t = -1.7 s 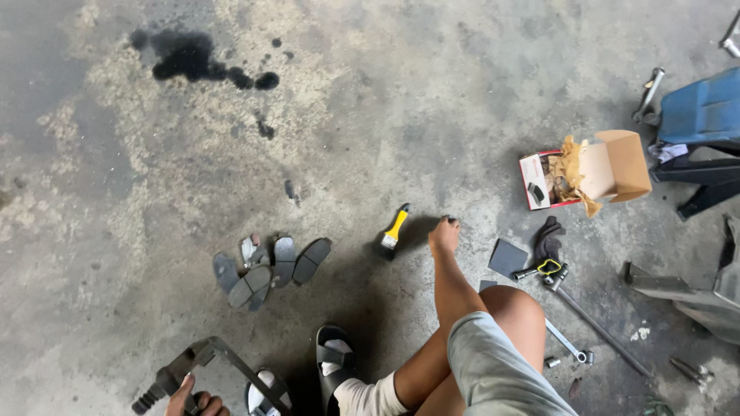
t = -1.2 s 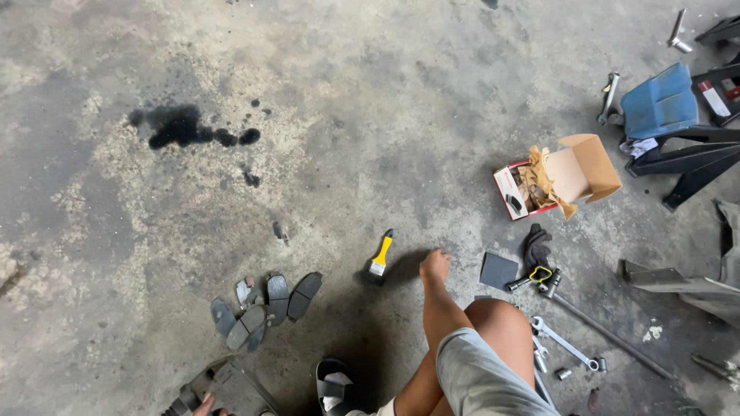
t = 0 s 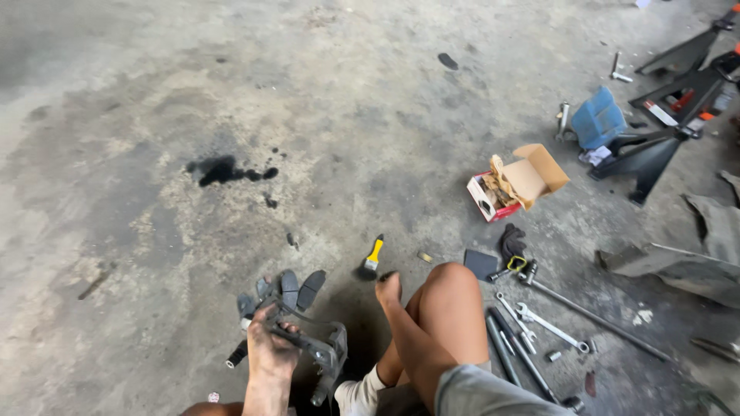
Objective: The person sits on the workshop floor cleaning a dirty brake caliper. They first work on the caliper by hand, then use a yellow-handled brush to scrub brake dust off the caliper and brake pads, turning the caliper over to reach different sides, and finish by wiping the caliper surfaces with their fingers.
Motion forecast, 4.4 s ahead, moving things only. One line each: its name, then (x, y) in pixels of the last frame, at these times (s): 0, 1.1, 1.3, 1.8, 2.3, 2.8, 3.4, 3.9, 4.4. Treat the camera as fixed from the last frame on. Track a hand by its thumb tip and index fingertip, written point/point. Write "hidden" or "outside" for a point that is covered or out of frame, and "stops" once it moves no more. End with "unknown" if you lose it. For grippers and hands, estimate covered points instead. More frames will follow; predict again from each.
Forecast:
grey metal brake caliper bracket: (295, 344) (292, 294) (275, 287) (273, 290) (291, 291) (290, 291) (281, 301) (279, 276) (269, 319)
small folded piece of sandpaper: (388, 275) (345, 300) (344, 283) (325, 276) (318, 284) (331, 284) (325, 287) (340, 287) (311, 290)
left hand: (263, 297)/(271, 297) (293, 268)/(296, 275) (280, 263)/(279, 277) (269, 265)/(271, 281) (278, 263)/(294, 283) (285, 270)/(290, 283) (254, 267)/(259, 297) (215, 281)/(263, 272) (142, 313)/(217, 227)
right hand: (366, 266)/(386, 256) (320, 303)/(329, 295) (323, 273)/(329, 269) (318, 275)/(316, 270) (303, 281)/(301, 287) (314, 276)/(315, 290) (309, 280)/(297, 302) (323, 281)/(321, 298) (305, 287)/(305, 315)

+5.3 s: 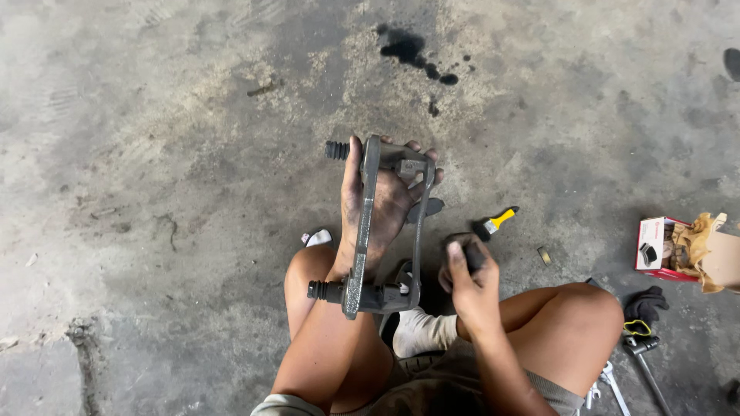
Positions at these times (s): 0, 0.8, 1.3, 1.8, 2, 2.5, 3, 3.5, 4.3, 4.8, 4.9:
grey metal brake caliper bracket: (384, 229) (382, 245) (362, 244) (366, 246) (368, 247) (377, 248) (382, 253) (387, 253) (397, 254) stops
small folded piece of sandpaper: (467, 251) (451, 237) (418, 248) (397, 276) (411, 258) (438, 250) (416, 283) (428, 252) (444, 236) (426, 271) (450, 231)
left hand: (349, 142)/(398, 145) (361, 166)/(404, 159) (335, 160)/(401, 167) (344, 166)/(395, 166) (349, 172)/(398, 164) (366, 174)/(403, 162) (373, 180)/(408, 169) (384, 184)/(409, 166) (414, 193)/(413, 163) (425, 195)/(419, 166) (424, 193)/(418, 160)
right hand: (453, 244)/(442, 239) (455, 249)/(456, 233) (423, 269)/(424, 265) (427, 279)/(431, 286) (429, 279)/(409, 264) (449, 271)/(426, 256) (437, 287)/(416, 276) (453, 276)/(416, 259) (463, 288)/(423, 251) (463, 294)/(424, 255) (467, 286)/(430, 246)

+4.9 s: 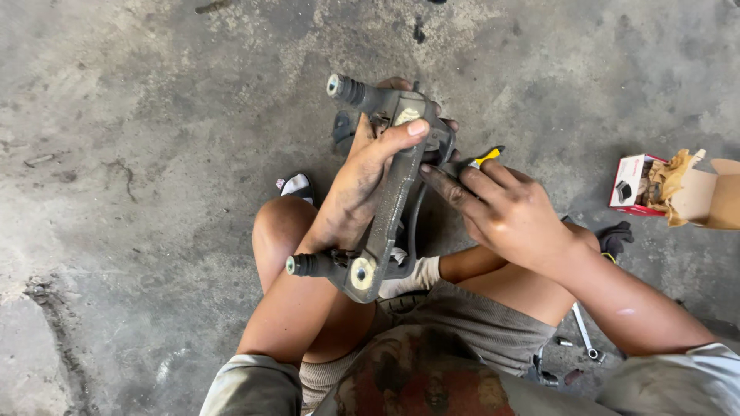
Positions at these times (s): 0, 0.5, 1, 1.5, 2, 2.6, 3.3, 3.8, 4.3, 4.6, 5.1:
grey metal brake caliper bracket: (388, 194) (386, 190) (377, 191) (360, 189) (356, 190) (350, 188) (360, 186) (368, 188) (358, 183) (358, 183) (357, 175)
small folded piece of sandpaper: (445, 170) (444, 170) (423, 193) (414, 194) (422, 154) (402, 183) (407, 189) (397, 250) (393, 232) (393, 238) (412, 198)
left hand: (420, 125)/(412, 86) (404, 112)/(420, 105) (386, 108)/(424, 105) (348, 94)/(408, 90) (334, 93)/(396, 91) (335, 92)/(397, 91) (352, 96)/(396, 92) (359, 101)/(397, 91) (342, 92)/(390, 86) (343, 94)/(392, 91) (341, 90)/(385, 88)
right hand: (461, 229)/(424, 187) (459, 222)/(425, 183) (460, 217)/(427, 188) (450, 212)/(421, 184) (441, 191)/(415, 169) (434, 199)/(417, 183) (441, 213)/(403, 180) (432, 256)/(388, 254) (423, 236)/(393, 228) (418, 245)/(394, 230) (423, 228)/(417, 206)

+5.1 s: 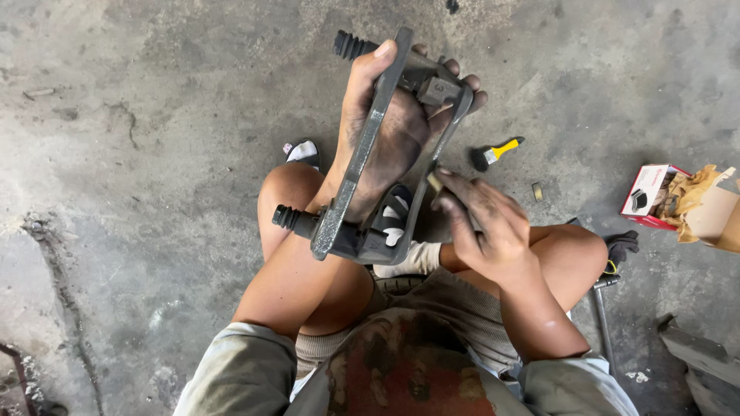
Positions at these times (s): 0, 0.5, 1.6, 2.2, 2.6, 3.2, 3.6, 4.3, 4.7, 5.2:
small folded piece of sandpaper: (436, 181) (404, 237) (411, 231) (415, 240) (419, 236) (421, 232) (415, 241) (416, 245) (428, 215) (424, 237)
left hand: (380, 51)/(429, 55) (377, 52)/(426, 61) (387, 50)/(431, 56) (395, 46)/(452, 63) (394, 45)/(446, 59) (395, 46)/(437, 61) (399, 44)/(452, 65) (397, 42)/(449, 61) (396, 43)/(441, 56) (394, 38)/(454, 60)
right hand: (442, 215)/(441, 191) (422, 241)/(410, 231) (420, 249)/(406, 240) (429, 246)/(412, 240) (443, 253)/(417, 234) (436, 255)/(412, 240) (433, 250)/(413, 238) (439, 254)/(420, 241) (435, 246)/(411, 232) (440, 261)/(416, 243)

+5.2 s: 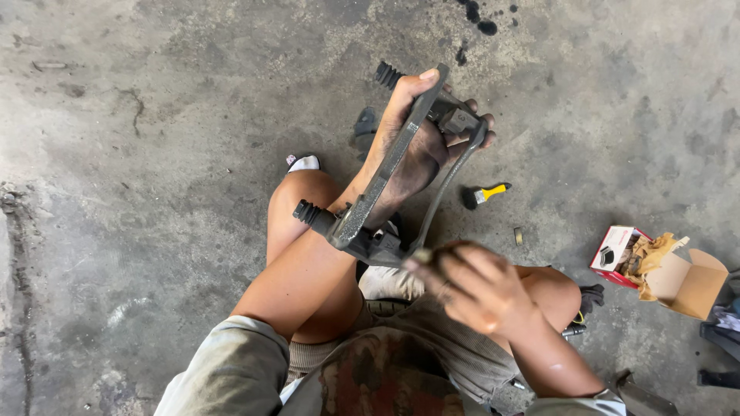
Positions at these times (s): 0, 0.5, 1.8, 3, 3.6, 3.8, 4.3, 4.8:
grey metal brake caliper bracket: (405, 170) (405, 171) (422, 160) (497, 135) (485, 126) (499, 115) (500, 168) (495, 148)
small folded piece of sandpaper: (422, 255) (417, 259) (469, 175) hidden (511, 140) (543, 97) (513, 124) (559, 62)
left hand: (424, 74)/(470, 102) (426, 74)/(466, 99) (451, 83)/(461, 75) (487, 61)/(494, 87) (497, 106)/(486, 117) (446, 73)/(459, 105) (472, 124)/(467, 140) (457, 124)/(430, 154)
right hand: (433, 281)/(416, 259) (438, 267)/(419, 249) (464, 177)/(453, 164) (517, 139)/(511, 137) (513, 133)/(500, 141) (552, 110)/(542, 121) (530, 126)/(523, 119) (578, 78)/(569, 75)

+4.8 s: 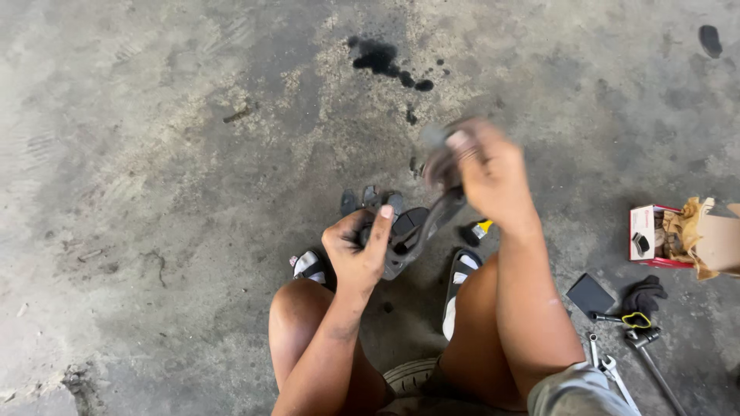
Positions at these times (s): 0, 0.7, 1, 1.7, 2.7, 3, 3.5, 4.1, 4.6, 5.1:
grey metal brake caliper bracket: (425, 214) (388, 208) (399, 211) (395, 212) (381, 210) (378, 208) (380, 208) (380, 208) (374, 207) (373, 208)
small folded piece of sandpaper: (437, 136) (406, 220) (422, 230) (412, 251) (402, 249) (406, 237) (405, 249) (410, 229) (396, 241) (394, 244)
left hand: (383, 208)/(376, 237) (343, 211)/(348, 239) (358, 219)/(356, 249) (350, 219)/(352, 249) (338, 214)/(341, 247) (336, 210)/(339, 244) (338, 211)/(341, 243) (338, 210)/(342, 239) (332, 208)/(336, 239) (335, 207)/(340, 226)
right hand: (456, 143)/(452, 141) (411, 243)/(404, 224) (426, 246)/(415, 231) (433, 256)/(411, 246) (422, 256)/(403, 241) (426, 252)/(403, 238) (424, 250)/(405, 238) (420, 244)/(402, 234) (412, 246)/(395, 236) (413, 243)/(397, 235)

